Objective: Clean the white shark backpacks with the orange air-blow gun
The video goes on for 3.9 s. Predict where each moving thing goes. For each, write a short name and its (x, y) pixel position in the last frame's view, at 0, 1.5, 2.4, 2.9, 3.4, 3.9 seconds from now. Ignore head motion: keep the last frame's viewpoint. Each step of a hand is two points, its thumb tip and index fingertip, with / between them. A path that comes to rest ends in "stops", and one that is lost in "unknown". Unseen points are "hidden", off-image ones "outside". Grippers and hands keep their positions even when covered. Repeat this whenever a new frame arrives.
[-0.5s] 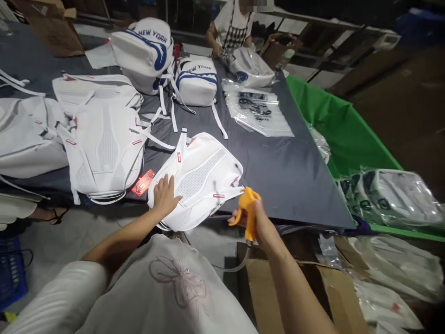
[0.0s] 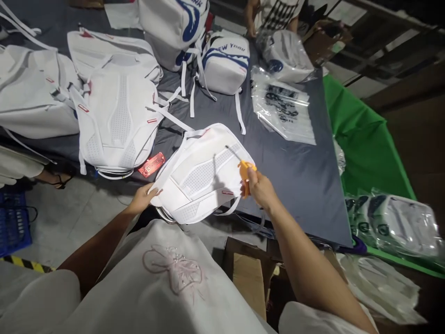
orange air-blow gun: (245, 174) (268, 203) (214, 216) (192, 221) (201, 210) (200, 219)
white shark backpack: (202, 173) (204, 166) (209, 166) (212, 167) (216, 160) (216, 159)
left hand: (159, 189)/(160, 187) (198, 188)/(198, 189) (174, 169)/(174, 172) (179, 161)/(187, 168) (181, 151)/(189, 165) (179, 152)/(189, 166)
right hand: (245, 169)/(238, 182) (264, 201)/(264, 213) unknown

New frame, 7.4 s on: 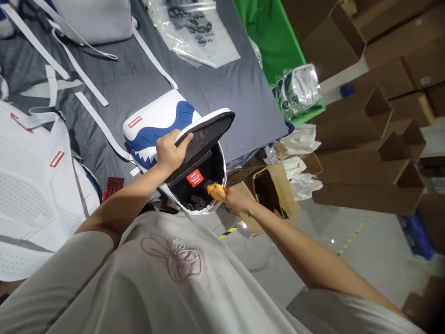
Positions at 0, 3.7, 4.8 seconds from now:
white shark backpack: (177, 148) hidden outside

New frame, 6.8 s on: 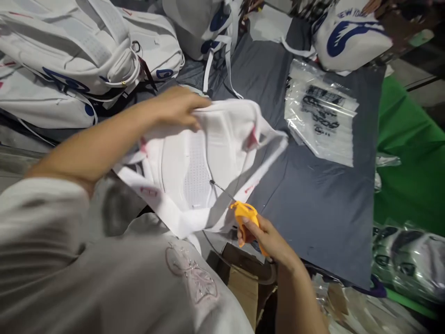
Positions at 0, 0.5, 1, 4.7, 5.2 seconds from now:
orange air-blow gun: (245, 217) (223, 212) (218, 209) (175, 160) (154, 143)
white shark backpack: (198, 167) (207, 157) (210, 157) outside outside
left hand: (198, 111)/(202, 104) (190, 179)/(192, 169) (214, 136)/(215, 136) (28, 100)/(27, 89) outside/(2, 73)
right hand: (244, 215)/(242, 223) (219, 211)/(216, 209) (216, 206)/(211, 206) (165, 153)/(167, 158) unknown

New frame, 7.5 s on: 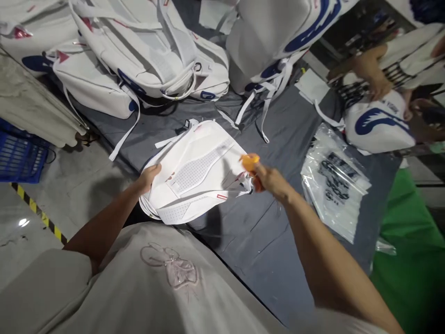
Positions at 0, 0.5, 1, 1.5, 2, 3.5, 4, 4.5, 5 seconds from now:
orange air-blow gun: (251, 167) (210, 161) (242, 157) (262, 206) (242, 219) (194, 216) (186, 234) (156, 236) (173, 226)
white shark backpack: (195, 173) (196, 169) (194, 167) (196, 170) (200, 168) (205, 164) stops
left hand: (162, 161)/(169, 166) (172, 169)/(172, 161) (192, 208)/(198, 189) (185, 182)/(186, 187) (189, 187)/(188, 177) (169, 154)/(178, 169) (168, 151)/(181, 171) (167, 171)/(175, 173) (157, 203)/(170, 198)
right hand: (248, 165)/(249, 180) (214, 161)/(218, 170) (232, 165)/(239, 177) (262, 210)/(264, 225) (240, 228)/(244, 238) (186, 221)/(187, 228) (179, 239)/(175, 243) (152, 238)/(147, 239) unknown

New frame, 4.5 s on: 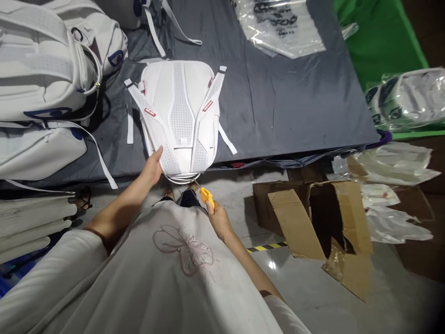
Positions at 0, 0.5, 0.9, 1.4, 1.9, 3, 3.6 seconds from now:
orange air-blow gun: (207, 197) (209, 178) (211, 162) (253, 196) (240, 182) hidden (247, 120)
white shark backpack: (179, 119) (179, 117) (181, 119) (193, 103) (205, 113) (197, 105) (190, 97)
left hand: (163, 148)/(170, 146) (183, 178)/(186, 165) (186, 175)/(189, 157) (198, 145)/(202, 133) (208, 185)/(206, 172) (237, 83)/(226, 93) (213, 62)/(207, 80)

